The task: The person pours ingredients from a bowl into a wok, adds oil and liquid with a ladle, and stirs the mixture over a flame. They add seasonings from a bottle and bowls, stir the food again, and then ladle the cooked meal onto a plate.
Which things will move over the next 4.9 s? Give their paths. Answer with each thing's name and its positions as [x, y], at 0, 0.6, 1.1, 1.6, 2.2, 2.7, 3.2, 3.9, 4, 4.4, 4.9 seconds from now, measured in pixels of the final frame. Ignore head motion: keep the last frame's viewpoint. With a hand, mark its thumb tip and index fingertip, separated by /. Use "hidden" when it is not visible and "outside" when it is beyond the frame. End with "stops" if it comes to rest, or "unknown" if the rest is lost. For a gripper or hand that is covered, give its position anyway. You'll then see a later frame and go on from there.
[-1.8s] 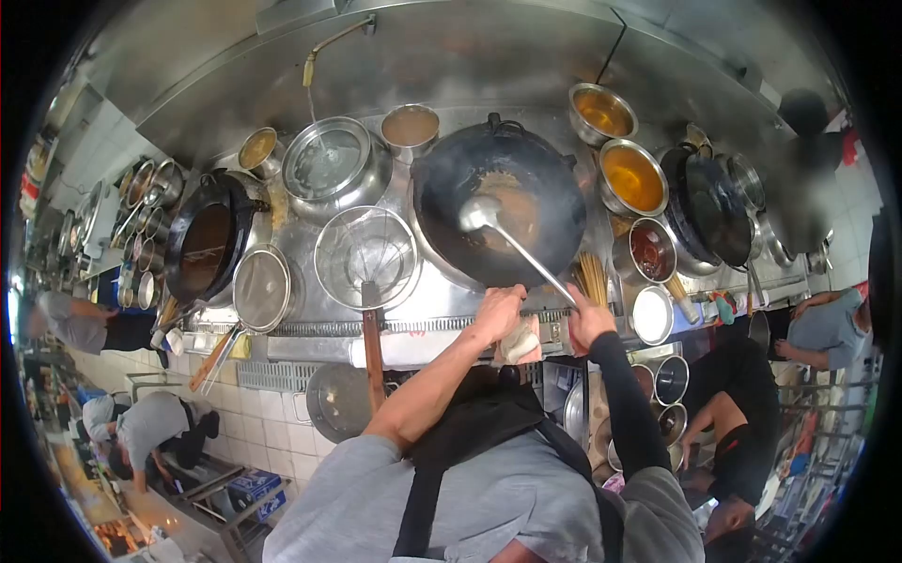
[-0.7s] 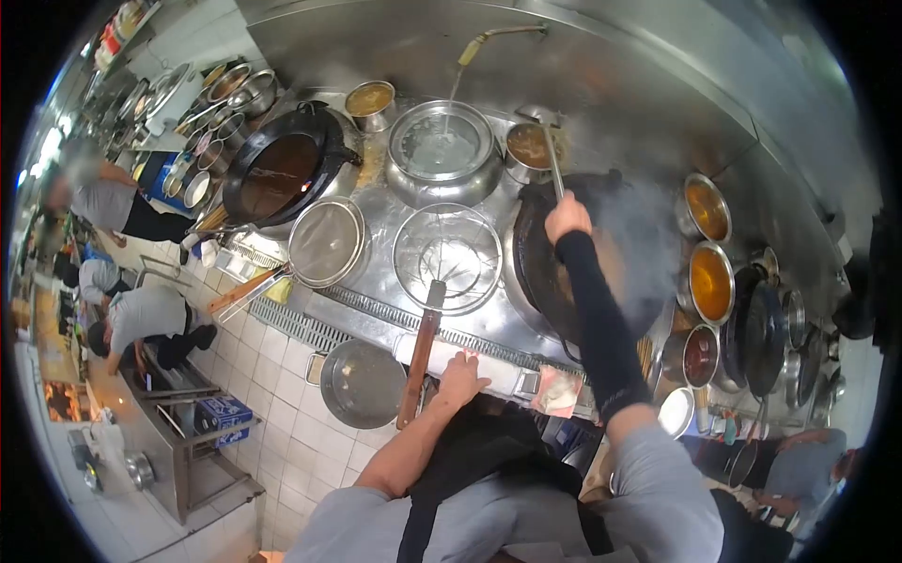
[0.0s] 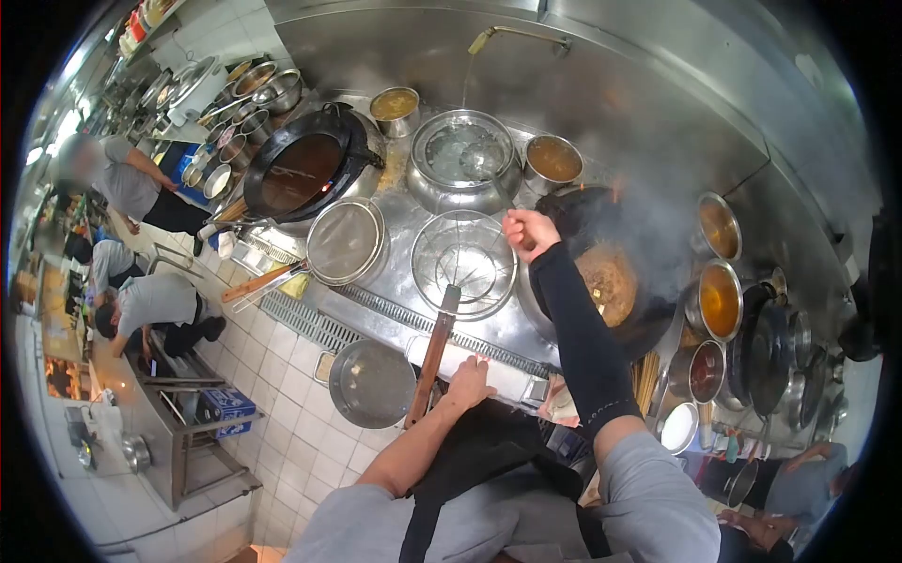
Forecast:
long steel ladle: [489, 176] [609, 150] [640, 331] [678, 471] [677, 479] [678, 479] [688, 485] [684, 482] [686, 470] [663, 397] [674, 361]
small white cloth: [562, 403] [562, 403] [562, 403] [562, 403] [562, 403] [562, 403] [567, 402] [573, 402] [567, 416] [553, 401] [582, 373]
left hand: [494, 391]/[482, 369] [495, 393]/[485, 368] [536, 416]/[529, 403] [655, 452]/[660, 434] [663, 448]/[668, 418] [662, 448]/[667, 418] [601, 422]/[597, 393] [571, 420]/[568, 396] [573, 428]/[573, 415] [567, 408]/[570, 399] [594, 377]/[592, 379]
right hand: [513, 214]/[507, 218] [615, 190]/[598, 195] [617, 428]/[624, 420] [624, 524]/[622, 522] [633, 534]/[635, 528] [631, 539]/[633, 534] [645, 537]/[641, 530] [638, 532]/[634, 521] [639, 530]/[634, 518] [637, 448]/[636, 440] [640, 448]/[637, 438]

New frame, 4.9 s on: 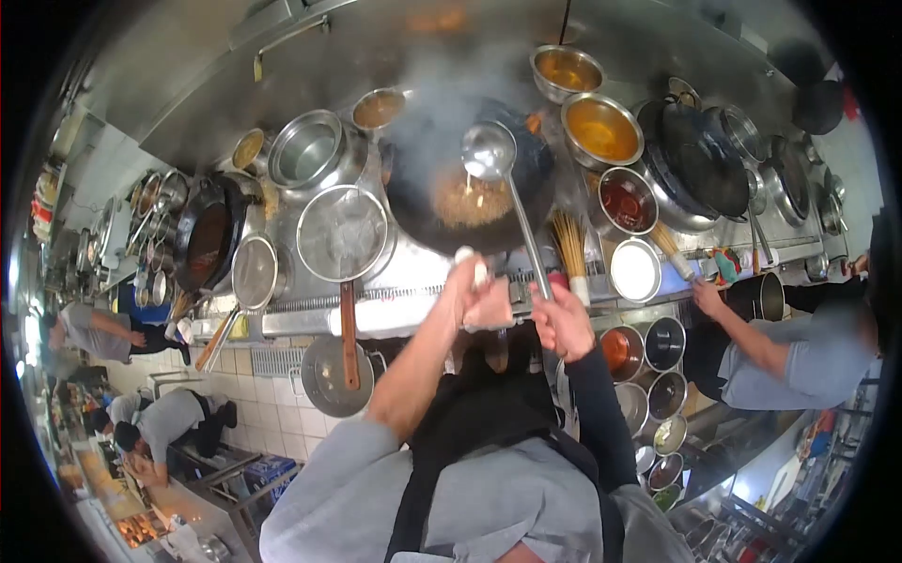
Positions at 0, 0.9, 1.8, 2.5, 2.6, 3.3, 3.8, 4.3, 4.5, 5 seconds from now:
long steel ladle: [513, 194] [490, 200] [473, 239] [480, 247] [483, 243] [492, 202] [599, 146] [520, 171] [486, 170] [487, 232]
black wok with loop handles: [471, 179] [481, 200] [451, 222] [457, 197] [459, 188] [460, 171] [456, 172] [456, 172] [456, 172] [454, 207]
small white cloth: [471, 265] [470, 279] [446, 309] [442, 271] [448, 266] [451, 255] [410, 348] [410, 325] [437, 281] [462, 289]
left hand: [480, 261]/[482, 264] [479, 274]/[477, 276] [455, 297]/[456, 300] [453, 263]/[454, 267] [457, 261]/[459, 264] [455, 240]/[460, 251] [422, 346]/[428, 343] [422, 316]/[431, 315] [432, 258]/[446, 271] [468, 273]/[468, 275]
right hand: [537, 300]/[533, 292] [528, 299]/[523, 290] [538, 327]/[538, 302] [533, 329]/[537, 304] [526, 315]/[531, 293] [502, 287]/[505, 284] [596, 199]/[595, 205] [531, 243]/[535, 241] [497, 232]/[506, 232] [545, 327]/[546, 305]

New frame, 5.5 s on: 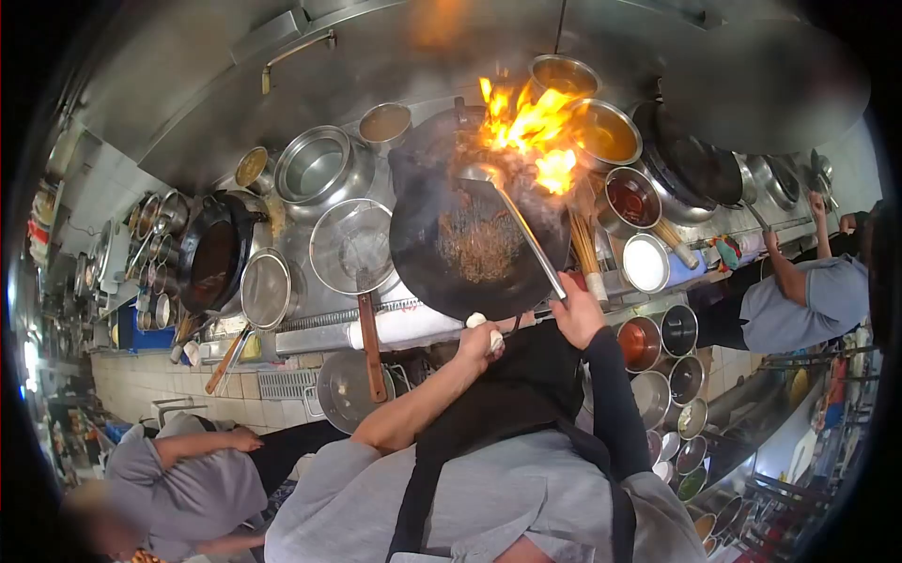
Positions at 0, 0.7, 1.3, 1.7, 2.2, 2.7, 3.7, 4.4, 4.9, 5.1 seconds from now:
long steel ladle: [512, 214] [520, 233] [525, 243] [489, 199] [534, 243] [526, 228] [529, 192] [533, 214] [535, 269] [523, 300]
black wok with loop handles: [479, 236] [484, 218] [481, 181] [478, 174] [484, 207] [487, 205] [488, 175] [487, 176] [481, 185] [482, 194]
small white cloth: [486, 332] [485, 293] [479, 264] [480, 257] [483, 269] [486, 274] [483, 258] [484, 258] [474, 256] [454, 270]
left hand: [497, 320]/[496, 318] [495, 283]/[497, 285] [488, 257]/[489, 261] [489, 247]/[488, 251] [492, 261]/[493, 264] [496, 272]/[498, 272] [493, 249]/[491, 251] [493, 249]/[491, 252] [481, 248]/[484, 251] [463, 262]/[464, 263]
right hand: [557, 301]/[561, 277] [578, 305]/[576, 284] [581, 308]/[580, 287] [525, 267]/[531, 249] [608, 305]/[598, 284] [592, 294]/[583, 276] [556, 256]/[555, 243] [557, 305]/[562, 283] [524, 360]/[531, 340] [505, 393]/[511, 373]

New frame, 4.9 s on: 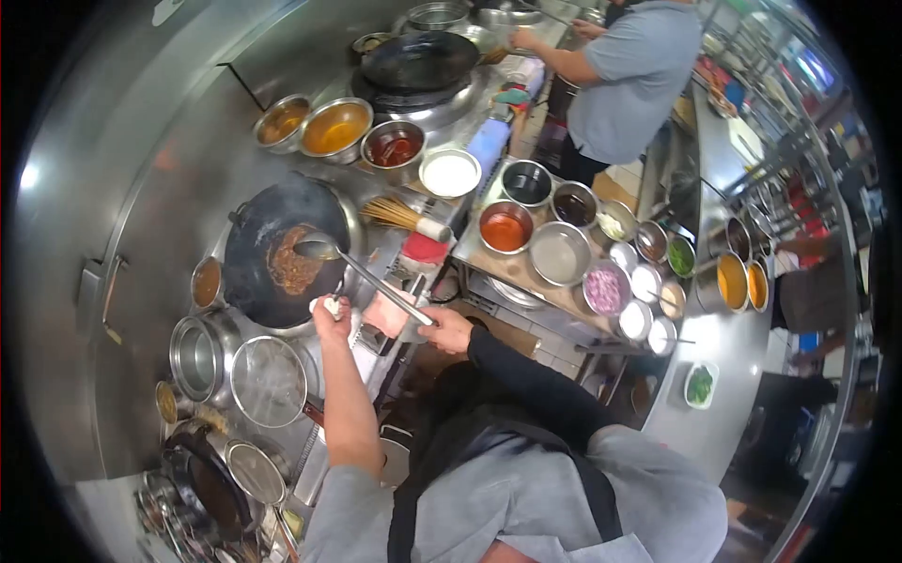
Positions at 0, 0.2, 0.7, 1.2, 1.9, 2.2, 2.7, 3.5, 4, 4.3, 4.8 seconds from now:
long steel ladle: [357, 270] [361, 299] [459, 353] [590, 430] [539, 489] [581, 459] [500, 512] [703, 477] [720, 452] [721, 449] [721, 442]
black wok with loop handles: [286, 256] [289, 264] [374, 346] [514, 421] [532, 465] [520, 471] [499, 480] [612, 453] [577, 453] [561, 453] [558, 456]
small white cloth: [328, 305] [323, 329] [386, 442] [487, 505] [485, 522] [474, 524] [461, 531] [534, 512] [509, 518] [497, 520] [495, 521]
left hand: [327, 295]/[331, 295] [321, 318]/[324, 317] [389, 435]/[399, 432] [494, 500]/[499, 495] [494, 520]/[495, 517] [484, 523]/[484, 520] [471, 529]/[470, 527] [542, 511]/[545, 508] [518, 516]/[519, 513] [507, 517]/[508, 515] [504, 518]/[505, 515]
right hand: [420, 332]/[412, 314] [427, 369]/[419, 351] [518, 449]/[511, 422] [608, 502]/[605, 490] [583, 536]/[585, 521] [581, 521]/[587, 510] [546, 555]/[533, 554] [665, 538]/[659, 528] [681, 495]/[678, 494] [679, 493]/[676, 496] [673, 491]/[674, 487]

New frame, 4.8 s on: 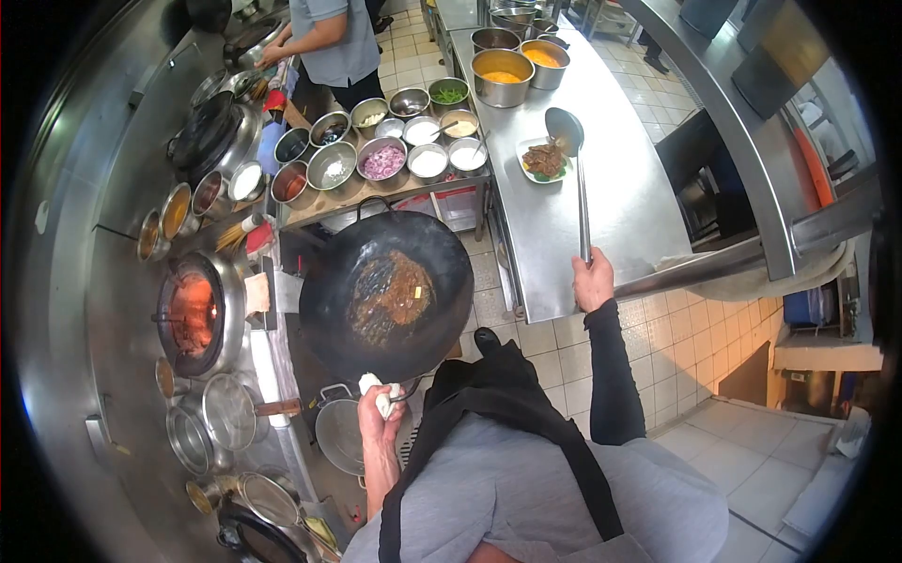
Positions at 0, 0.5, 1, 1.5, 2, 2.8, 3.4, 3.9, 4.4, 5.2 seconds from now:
long steel ladle: [578, 172] [554, 187] [411, 268] [396, 287] [388, 298] [391, 328] [348, 371] [392, 313] [357, 368] [352, 369]
black wok with loop handles: [386, 297] [386, 296] [358, 309] [340, 328] [329, 331] [328, 361] [343, 359] [334, 355] [353, 355] [344, 344]
small white cloth: [379, 396] [378, 390] [371, 392] [359, 404] [361, 400] [355, 429] [366, 422] [358, 421] [367, 415] [365, 401]
left hand: [383, 387]/[388, 386] [384, 383]/[388, 383] [379, 386]/[382, 385] [366, 398]/[369, 398] [366, 393]/[366, 392] [361, 421]/[362, 420] [371, 415]/[370, 413] [364, 414]/[366, 413] [373, 408]/[375, 410] [373, 396]/[370, 397]
right hand: [576, 259]/[580, 257] [571, 292]/[557, 281] [468, 343]/[467, 326] [467, 355]/[464, 340] [455, 363]/[458, 354] [457, 378]/[461, 377] [447, 399]/[435, 407] [445, 371]/[451, 371] [453, 396]/[441, 403] [440, 402]/[430, 405]

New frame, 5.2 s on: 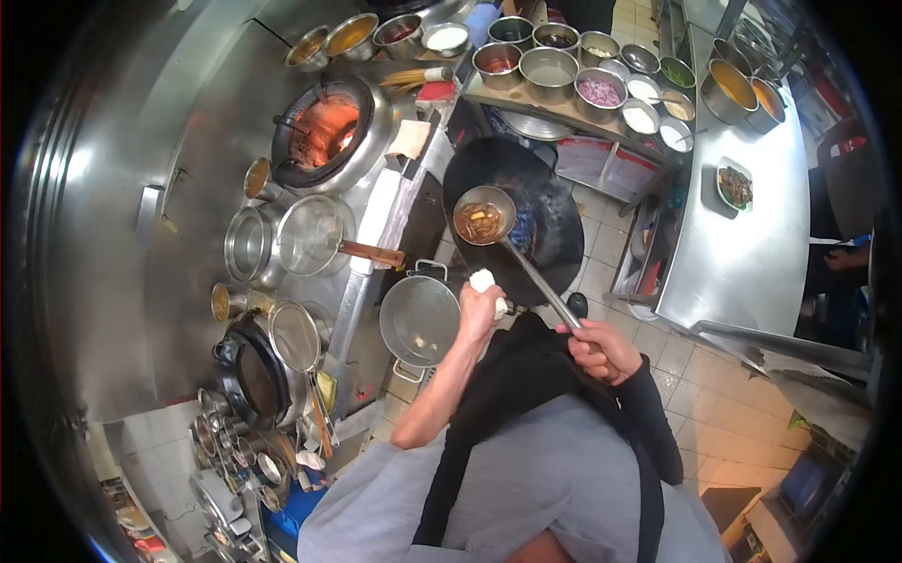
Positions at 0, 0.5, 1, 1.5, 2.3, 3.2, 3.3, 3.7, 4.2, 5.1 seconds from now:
long steel ladle: [512, 251] [620, 238] [770, 219] [773, 210] [750, 192] [761, 197] [761, 196] [749, 196] [756, 204] [616, 98]
black wok with loop handles: [514, 222] [575, 228] [585, 194] [417, 149] [325, 140] [323, 128] stops
small white cloth: [488, 290] [509, 293] [534, 262] [408, 229] [327, 174] [430, 171] [448, 180] [463, 239] [483, 221] [472, 213]
left hand: [499, 290]/[495, 289] [520, 293]/[524, 300] [542, 254]/[547, 267] [411, 213]/[415, 221] [321, 161]/[330, 164] [430, 156]/[432, 155] [456, 172]/[454, 166] [476, 240]/[471, 231] [497, 222]/[490, 214] [484, 209]/[470, 201]
right hand: [579, 331]/[565, 329] [651, 350]/[635, 340] [740, 291]/[737, 288] [739, 277]/[737, 282] [709, 249]/[711, 251] [710, 246]/[710, 249] [710, 245]/[711, 247] [699, 260]/[713, 262] [703, 273]/[716, 276] [639, 205]/[630, 198]

